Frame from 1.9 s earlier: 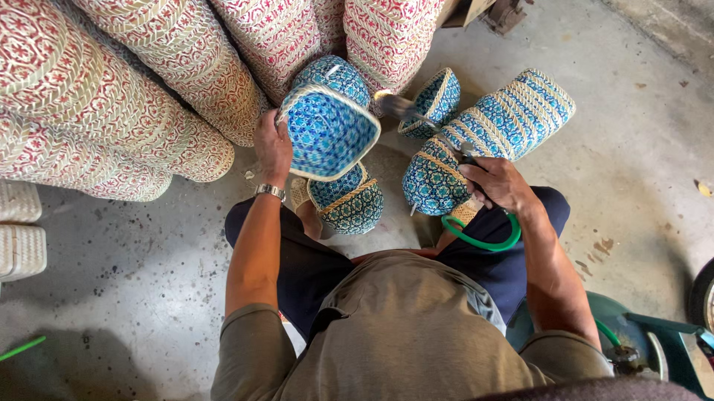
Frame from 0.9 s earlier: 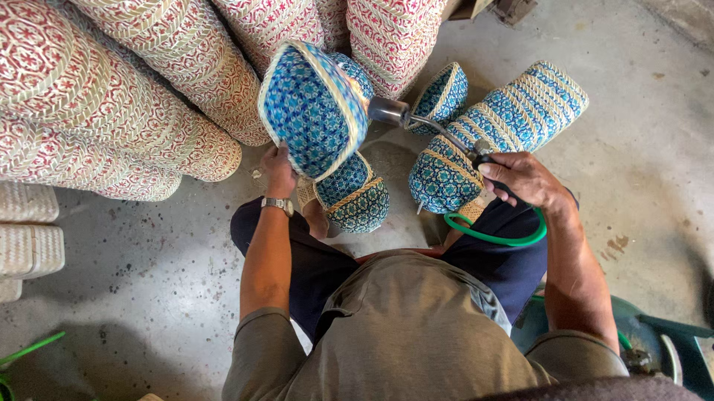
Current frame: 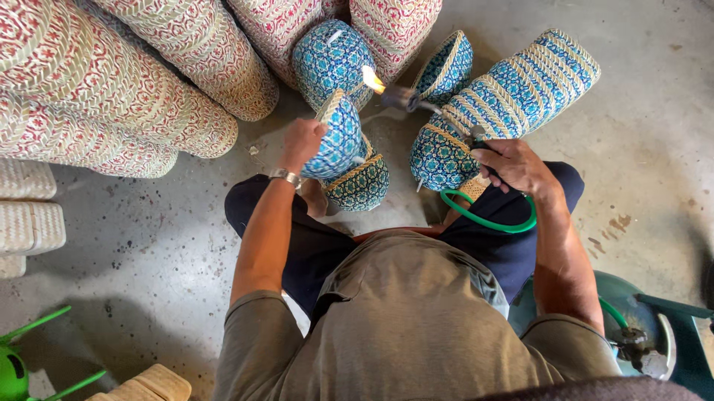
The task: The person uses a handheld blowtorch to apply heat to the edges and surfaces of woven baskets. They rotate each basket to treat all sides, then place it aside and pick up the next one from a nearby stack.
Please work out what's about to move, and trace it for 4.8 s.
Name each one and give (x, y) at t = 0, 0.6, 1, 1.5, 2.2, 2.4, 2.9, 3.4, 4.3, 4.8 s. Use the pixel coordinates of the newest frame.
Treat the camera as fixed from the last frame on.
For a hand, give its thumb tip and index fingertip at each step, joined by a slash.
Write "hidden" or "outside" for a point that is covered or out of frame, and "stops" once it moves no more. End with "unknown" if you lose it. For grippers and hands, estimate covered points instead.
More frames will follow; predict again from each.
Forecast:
blowtorch with green hose: (471, 133) (447, 129) (464, 130) (555, 85) (612, 106) (607, 107) (611, 105) (610, 104) (595, 119) (578, 121)
blue woven basket: (334, 136) (318, 108) (312, 100) (307, 79) (325, 28) (330, 37) (337, 29) (339, 65) stops
blue woven basket: (359, 158) (359, 158) (359, 158) (359, 158) (359, 158) (359, 158) (359, 158) (357, 147) (360, 187) (372, 157)
dark teal woven basket: (360, 186) (360, 186) (360, 186) (360, 186) (360, 186) (360, 186) (360, 186) (360, 186) (402, 225) (374, 194)
left hand: (327, 125)/(318, 134) (293, 117)/(302, 110) (269, 114)/(283, 100) (267, 109)/(280, 92) (292, 57)/(300, 46) (297, 65)/(303, 57) (348, 61)/(322, 36) (394, 187)/(388, 189) (397, 204)/(389, 208) (420, 204)/(412, 207)
right hand: (475, 151)/(480, 169) (456, 145)/(461, 162) (467, 145)/(475, 164) (550, 102)/(538, 117) (608, 124)/(588, 125) (606, 123)/(585, 124) (610, 121)/(589, 122) (608, 115)/(587, 118) (592, 116)/(573, 117) (558, 105)/(547, 115)

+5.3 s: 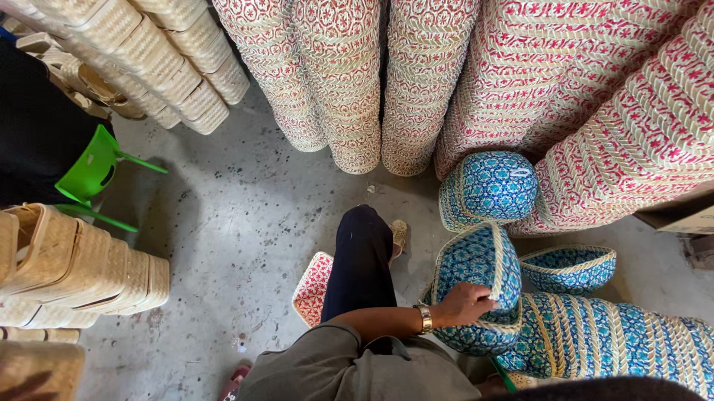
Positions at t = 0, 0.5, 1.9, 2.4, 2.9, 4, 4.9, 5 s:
blowtorch with green hose: (676, 399) (658, 385) (658, 365) (628, 324) (601, 329) (591, 332) (616, 334) (616, 334)
blue woven basket: (477, 271) (480, 243) (497, 197) (507, 189) (505, 192) (474, 144) (472, 152) (471, 155)
dark teal woven basket: (480, 335) (504, 306) (520, 266) (547, 267) (476, 281) stops
left hand: (495, 305)/(475, 306) (508, 270)/(498, 278) (491, 214)/(499, 212) (526, 229)/(518, 244) (494, 195)/(505, 194) (416, 138)/(441, 134) (426, 119)/(451, 120) (431, 119)/(453, 121)
right hand: (654, 368)/(637, 375) (627, 360)/(613, 375) (612, 367)/(608, 375) (588, 318)/(597, 329) (579, 328)/(575, 334) (585, 349)/(576, 362) (617, 346)/(599, 363) (616, 348)/(600, 363)

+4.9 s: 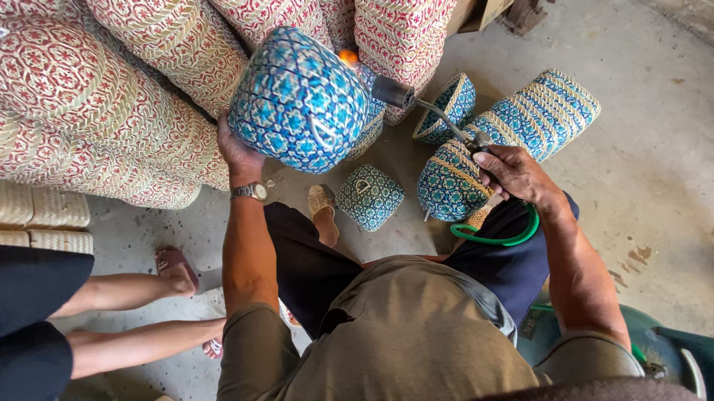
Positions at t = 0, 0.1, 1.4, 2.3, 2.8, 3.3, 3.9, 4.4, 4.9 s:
blowtorch with green hose: (471, 145) (471, 145) (447, 129) (438, 142) (456, 137) (449, 151) (431, 154) (471, 114) (435, 118)
blue woven basket: (299, 100) (299, 104) (323, 120) (311, 106) (297, 112) (291, 103) (302, 102) (310, 112) (276, 108)
left hand: (219, 109)/(242, 93) (220, 107)/(242, 93) (272, 109)/(272, 131) (259, 118)/(270, 103) (240, 125)/(253, 110) (229, 132)/(246, 111) (254, 130)/(262, 117) (256, 117)/(268, 106) (321, 142)/(319, 136)
right hand: (476, 153)/(480, 174) (476, 155)/(480, 174) (451, 144)/(464, 153) (442, 158)/(453, 163) (459, 149)/(471, 164) (457, 161)/(473, 180) (436, 163)/(453, 177) (472, 122)/(485, 145) (436, 131)/(452, 133)

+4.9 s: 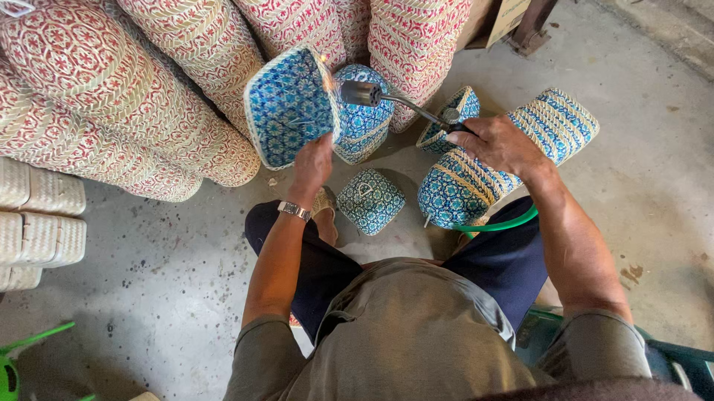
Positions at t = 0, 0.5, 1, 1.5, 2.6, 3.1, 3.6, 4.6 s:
blowtorch with green hose: (448, 126) (429, 106) (443, 118) (470, 118) (428, 155) (425, 149) (444, 145) (461, 166)
blue woven basket: (291, 107) (316, 108) (345, 125) (398, 136) (362, 140) (362, 143) (359, 144) (334, 117)
left hand: (332, 144)/(331, 137) (348, 172)/(351, 161) (388, 182)/(390, 169) (383, 151)/(354, 118) (323, 147)/(312, 134) (322, 154)/(312, 142) (318, 156)/(314, 149) (311, 161)/(313, 160)
right hand: (450, 138)/(463, 142) (430, 120)/(442, 119) (416, 143)/(443, 137) (455, 145)/(473, 140) (434, 177)/(443, 165) (431, 171)/(447, 164) (450, 164)/(462, 158) (469, 184)/(481, 180)

